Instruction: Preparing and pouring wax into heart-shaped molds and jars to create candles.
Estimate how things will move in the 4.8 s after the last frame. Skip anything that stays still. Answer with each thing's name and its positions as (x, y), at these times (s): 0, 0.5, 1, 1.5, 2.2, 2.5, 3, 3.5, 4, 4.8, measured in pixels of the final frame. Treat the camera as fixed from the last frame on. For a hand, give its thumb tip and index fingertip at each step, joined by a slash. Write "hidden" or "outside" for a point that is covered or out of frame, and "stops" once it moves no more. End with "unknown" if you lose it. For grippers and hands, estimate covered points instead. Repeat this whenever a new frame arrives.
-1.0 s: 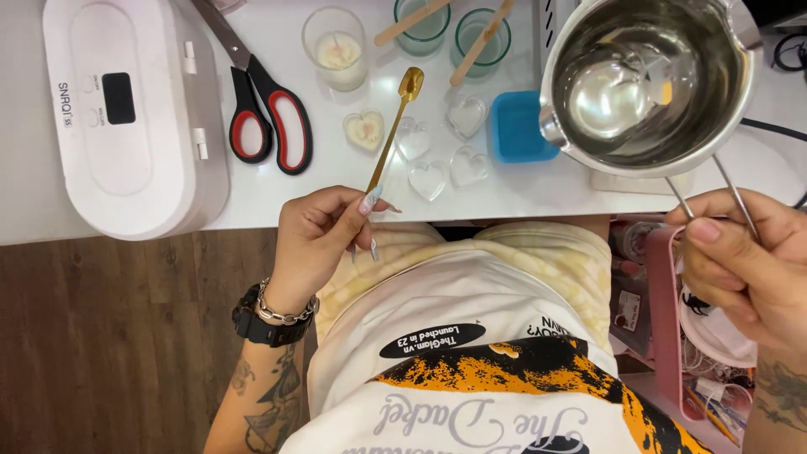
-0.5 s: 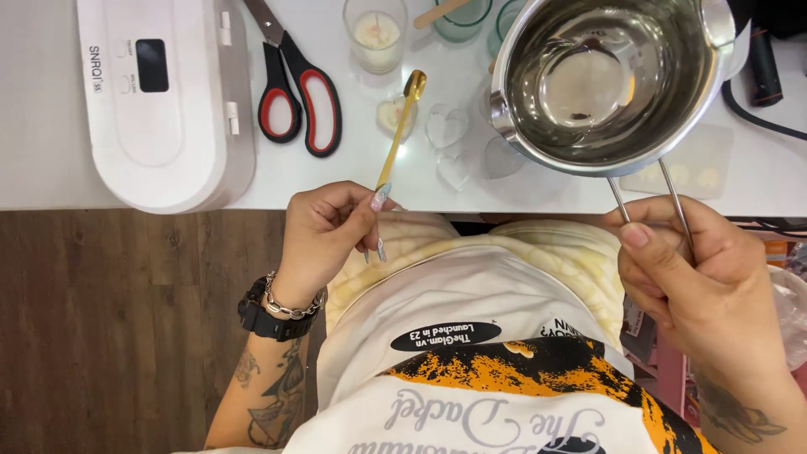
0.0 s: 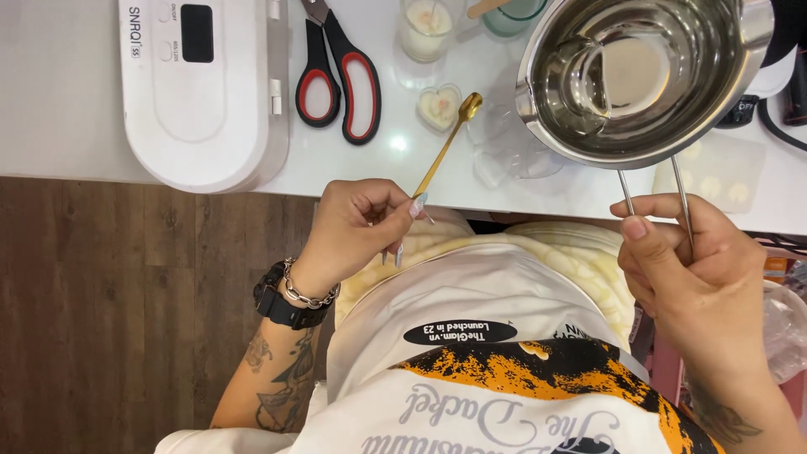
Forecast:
stainless steel melting pot: (641, 69) (627, 71) (612, 69) (607, 68) (597, 72) (604, 74) (610, 74) (612, 74) (609, 74) (622, 75)
right hand: (627, 221)/(619, 214) (609, 217)/(609, 210) (599, 215)/(601, 204) (599, 212)/(602, 201) (597, 216)/(601, 202) (599, 218)/(604, 204) (605, 218)/(609, 203) (606, 218)/(611, 203) (603, 217)/(609, 203) (623, 216)/(625, 205)

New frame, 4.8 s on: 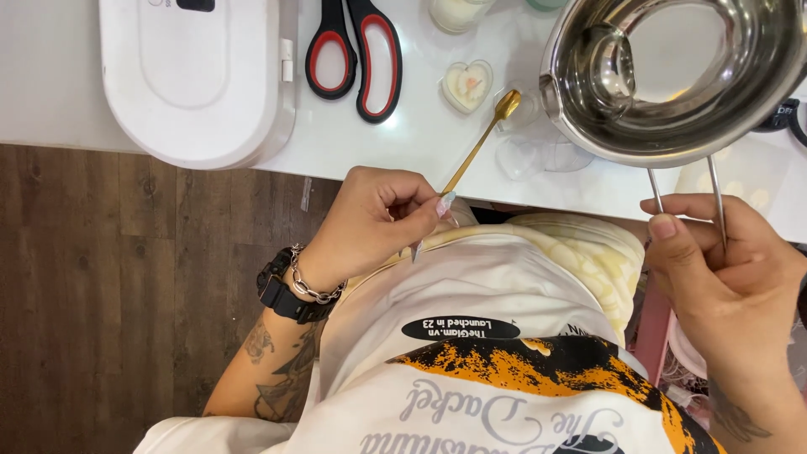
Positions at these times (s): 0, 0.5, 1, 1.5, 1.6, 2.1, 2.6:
stainless steel melting pot: (673, 69) (674, 112) (660, 116) (648, 116) stops
right hand: (658, 220)/(657, 208) (667, 268)/(662, 252) (654, 269)/(658, 248) (645, 269)/(651, 248) (646, 268)/(651, 247) (649, 266)/(660, 247) (648, 265)/(660, 245)

